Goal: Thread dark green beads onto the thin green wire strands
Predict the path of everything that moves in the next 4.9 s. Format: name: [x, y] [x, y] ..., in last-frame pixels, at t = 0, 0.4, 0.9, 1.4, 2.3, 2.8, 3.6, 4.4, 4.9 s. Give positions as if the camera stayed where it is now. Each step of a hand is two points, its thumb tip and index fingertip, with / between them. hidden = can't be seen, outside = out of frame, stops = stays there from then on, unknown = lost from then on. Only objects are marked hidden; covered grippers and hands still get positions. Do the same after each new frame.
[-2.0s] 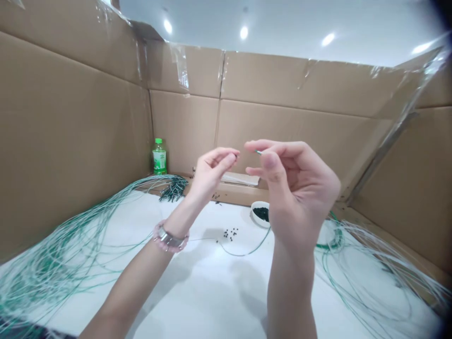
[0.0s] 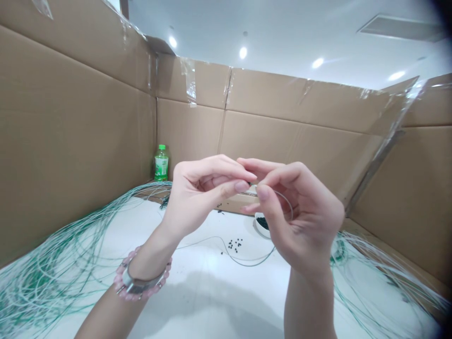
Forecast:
thin green wire strands: [267, 257] [269, 258] [263, 252] [266, 248] [258, 246] [258, 245] [262, 246] [258, 238] [255, 239]
dark green bead: [249, 184] [251, 185] [250, 180] [253, 175] [250, 178] [251, 180] [252, 180] [264, 214] [260, 229]
left hand: [249, 185]/[258, 180] [248, 188]/[259, 183] [257, 186]/[252, 181] [257, 185]/[258, 179] [253, 183]/[256, 178] [250, 180]/[257, 180] [248, 181]/[259, 180] [248, 176]/[252, 181] unknown
right hand: [257, 191]/[258, 194] [254, 194]/[258, 195] [252, 184]/[252, 188] [256, 173]/[255, 185] [257, 185]/[255, 186] [256, 188]/[254, 186] [258, 185]/[257, 179] [254, 180]/[251, 178] [257, 173]/[256, 182]

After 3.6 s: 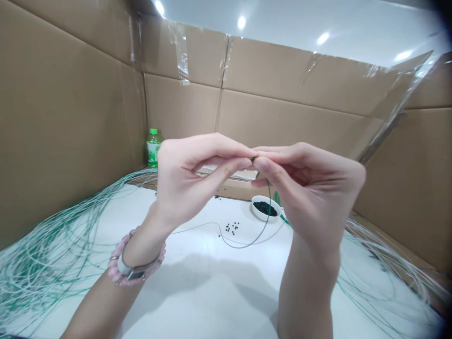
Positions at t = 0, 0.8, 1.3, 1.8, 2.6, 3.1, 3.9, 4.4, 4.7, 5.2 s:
thin green wire strands: [263, 231] [257, 223] [255, 224] [274, 230] [265, 228] [264, 236] [263, 239] [262, 240] [262, 235] [260, 237]
dark green bead: [253, 161] [264, 198] [260, 214] [267, 236] [257, 235] [257, 242] [255, 244] [254, 246] [255, 240] [251, 244]
dark green bead: hidden hidden hidden hidden [239, 152] [242, 157] [242, 159] [244, 158] [246, 158] [247, 159]
left hand: [248, 162]/[261, 160] [247, 157]/[251, 163] unknown
right hand: [259, 167]/[259, 159] [254, 162]/[251, 159] [258, 153]/[257, 164] [276, 148]/[274, 158] [257, 153]/[255, 157] [255, 165]/[253, 165] [251, 170]/[252, 167] [252, 168]/[251, 165] [250, 168]/[252, 162] [251, 168]/[252, 167]

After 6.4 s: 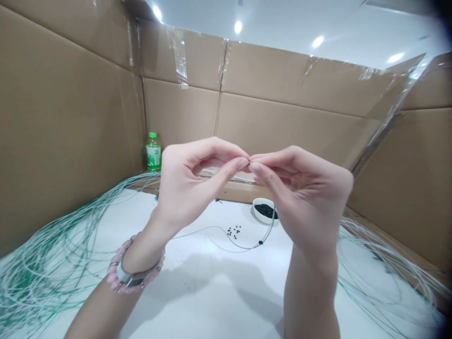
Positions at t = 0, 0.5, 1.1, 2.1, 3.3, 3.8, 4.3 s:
thin green wire strands: [268, 233] [262, 237] [266, 235] [285, 234] [271, 246] stops
dark green bead: [261, 242] [254, 248] [256, 243] [280, 238] [260, 256] stops
dark green bead: [249, 163] [260, 188] [274, 221] [287, 231] [267, 251] stops
left hand: [248, 160]/[254, 163] [247, 159]/[245, 164] [250, 171]/[251, 180] [243, 196]/[241, 196] [249, 167]/[238, 168] [251, 170]/[242, 169] [250, 168]/[243, 168]
right hand: [256, 165]/[252, 169] [253, 188]/[258, 191] [261, 168]/[261, 172] [273, 160]/[275, 168] [252, 176]/[251, 179] stops

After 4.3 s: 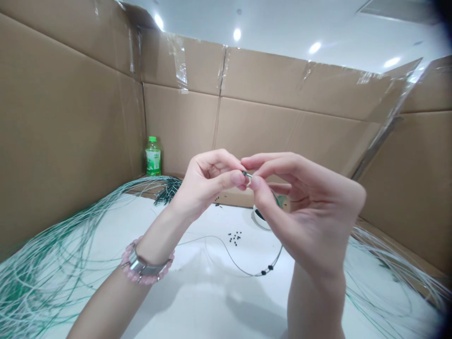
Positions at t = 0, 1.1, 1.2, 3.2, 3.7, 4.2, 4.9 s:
thin green wire strands: [275, 262] [279, 262] [279, 261] [278, 252] [278, 253] [281, 249] [270, 257]
dark green bead: [263, 272] [266, 273] [267, 272] [266, 264] [267, 265] [269, 260] [257, 268]
dark green bead: [270, 267] [273, 269] [273, 268] [272, 260] [273, 261] [276, 255] [263, 264]
dark green bead: [244, 173] [251, 178] [250, 177] [284, 235] [284, 236] [287, 230] hidden
left hand: [250, 174]/[243, 174] [253, 182]/[251, 177] [253, 182]/[252, 178] [226, 233]/[230, 231] [233, 230]/[232, 229] [243, 196]/[240, 199] [248, 159]/[252, 172]
right hand: [255, 183]/[253, 186] [257, 189]/[255, 191] [256, 189]/[254, 192] [268, 179]/[270, 189] [265, 181]/[267, 191] [266, 175]/[270, 185] [257, 180]/[254, 182]

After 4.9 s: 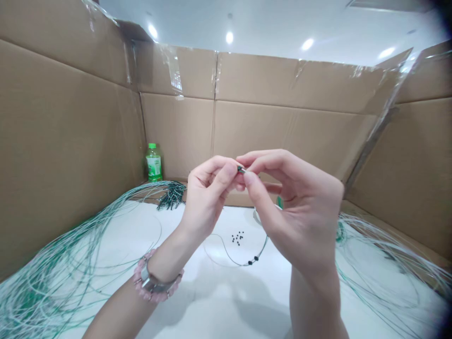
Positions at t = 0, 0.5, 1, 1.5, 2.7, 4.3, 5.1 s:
dark green bead: [250, 262] [250, 263] [253, 258] [249, 263] [253, 260] [263, 254] [250, 254]
dark green bead: [256, 258] [256, 258] [258, 253] [253, 259] [258, 256] [265, 252] [253, 251]
dark green bead: [239, 169] [242, 170] [245, 172] [245, 170] [246, 173] [273, 237] [261, 236]
left hand: [238, 161]/[243, 173] [242, 164]/[244, 173] [243, 167]/[247, 175] [245, 169]/[249, 171] [245, 177]/[254, 179] [238, 237]/[236, 232] [236, 162]/[229, 155]
right hand: [248, 180]/[245, 182] [249, 181]/[247, 184] [250, 179]/[245, 180] [253, 179]/[252, 183] [253, 178]/[247, 174] [257, 175]/[256, 182] [245, 169]/[243, 175]

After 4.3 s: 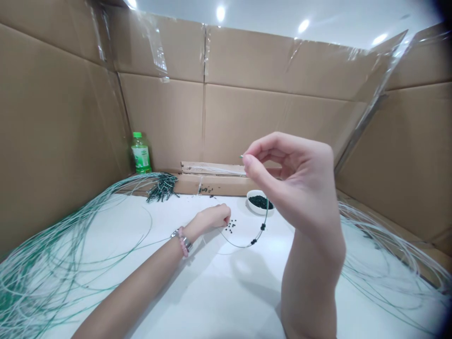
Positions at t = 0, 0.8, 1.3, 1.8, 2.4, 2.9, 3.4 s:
thin green wire strands: [258, 234] [246, 236] [248, 230] [249, 231] [256, 228] [257, 226] [249, 230]
dark green bead: [253, 242] [240, 243] [242, 237] [243, 238] [252, 235] [247, 243] [238, 250]
dark green bead: [255, 240] [243, 240] [245, 235] [245, 236] [254, 232] [249, 241] [241, 248]
dark green bead: [262, 228] [250, 229] [251, 225] [252, 224] [259, 223] [254, 234] [245, 242]
dark green bead: [263, 225] [252, 224] [252, 221] [254, 221] [261, 217] [255, 231] [246, 238]
dark green bead: hidden [220, 144] [226, 147] [227, 151] [231, 159] [228, 165] hidden
left hand: [231, 225]/[229, 220] [224, 146]/[217, 139] [232, 149]/[217, 140] [230, 151]/[215, 145] [230, 167]/[223, 155] [229, 164]/[225, 162] [223, 164]/[223, 159]
right hand: [248, 160]/[247, 168] [235, 154]/[232, 160] [232, 154]/[230, 157] [234, 157]/[230, 159] [239, 163]/[232, 167] [232, 167]/[229, 161] [225, 167]/[223, 170]

